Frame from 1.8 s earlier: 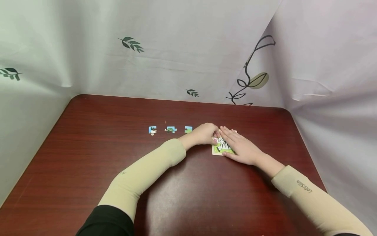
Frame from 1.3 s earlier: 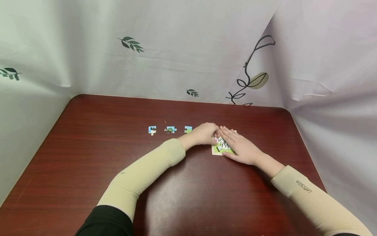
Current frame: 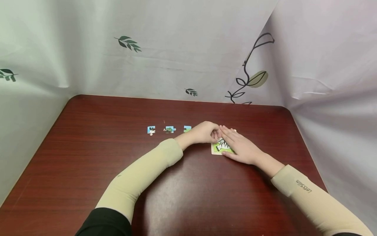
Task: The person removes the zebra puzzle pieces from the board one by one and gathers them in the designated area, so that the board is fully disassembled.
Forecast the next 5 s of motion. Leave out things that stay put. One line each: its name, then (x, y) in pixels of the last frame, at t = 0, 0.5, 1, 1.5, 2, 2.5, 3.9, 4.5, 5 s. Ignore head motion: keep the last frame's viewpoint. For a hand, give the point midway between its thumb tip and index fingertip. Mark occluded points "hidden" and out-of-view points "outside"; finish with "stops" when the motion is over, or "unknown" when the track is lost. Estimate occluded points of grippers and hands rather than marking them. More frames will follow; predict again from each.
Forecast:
pink and white zebra muzzle puzzle piece: (216, 140) (217, 140) (217, 139) (216, 140) (214, 140) (198, 137) (152, 148) (149, 145) (149, 145)
left hand: (216, 140) (216, 143) (216, 143) (217, 142) (214, 138) (196, 135) (148, 146) (144, 143) (145, 142)

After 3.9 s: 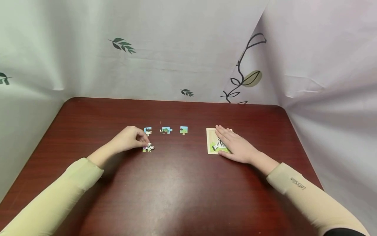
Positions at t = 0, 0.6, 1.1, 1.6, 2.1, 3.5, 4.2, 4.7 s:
left hand: (144, 146) (140, 144) (141, 143) (142, 143) (142, 141) (187, 131) (200, 134) (209, 134)

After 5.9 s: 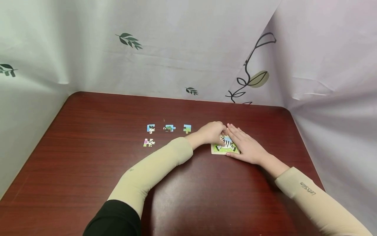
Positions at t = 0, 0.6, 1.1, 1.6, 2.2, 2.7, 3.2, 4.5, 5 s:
striped zebra body puzzle piece: (226, 140) (226, 140) (226, 140) (226, 140) (226, 141) (226, 141) (226, 141) (225, 140) (213, 137)
left hand: (224, 141) (224, 140) (224, 140) (224, 140) (224, 141) (224, 141) (224, 138) (224, 138) (212, 134)

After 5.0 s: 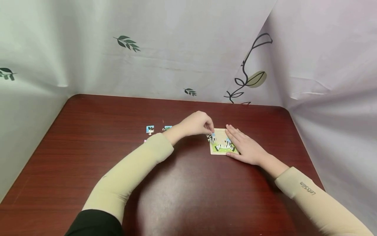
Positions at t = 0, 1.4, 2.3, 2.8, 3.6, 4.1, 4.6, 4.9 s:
striped zebra body puzzle piece: (211, 138) (168, 145) stops
left hand: (211, 134) (165, 139) (165, 138) (165, 138) (183, 129) (201, 132) (210, 137) (215, 135)

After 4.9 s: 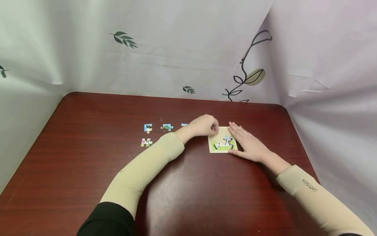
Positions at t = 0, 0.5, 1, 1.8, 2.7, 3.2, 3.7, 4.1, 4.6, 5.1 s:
blue and green zebra tail puzzle piece: (230, 139) (230, 139) (230, 139) (230, 138) (231, 139) (229, 137) (216, 137) (204, 138) (192, 139) (183, 142)
left hand: (214, 134) (224, 133) (227, 136) (228, 139) (229, 136) (229, 136) (216, 134) (203, 134) (189, 136) (181, 139)

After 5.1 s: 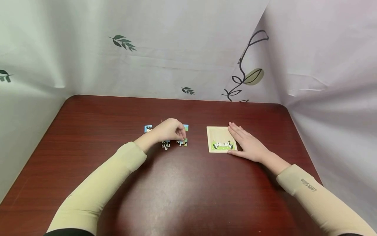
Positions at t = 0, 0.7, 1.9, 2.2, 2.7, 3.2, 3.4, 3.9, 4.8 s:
left hand: (180, 140) (181, 140) (189, 136) (199, 135) (211, 139) (213, 145) stops

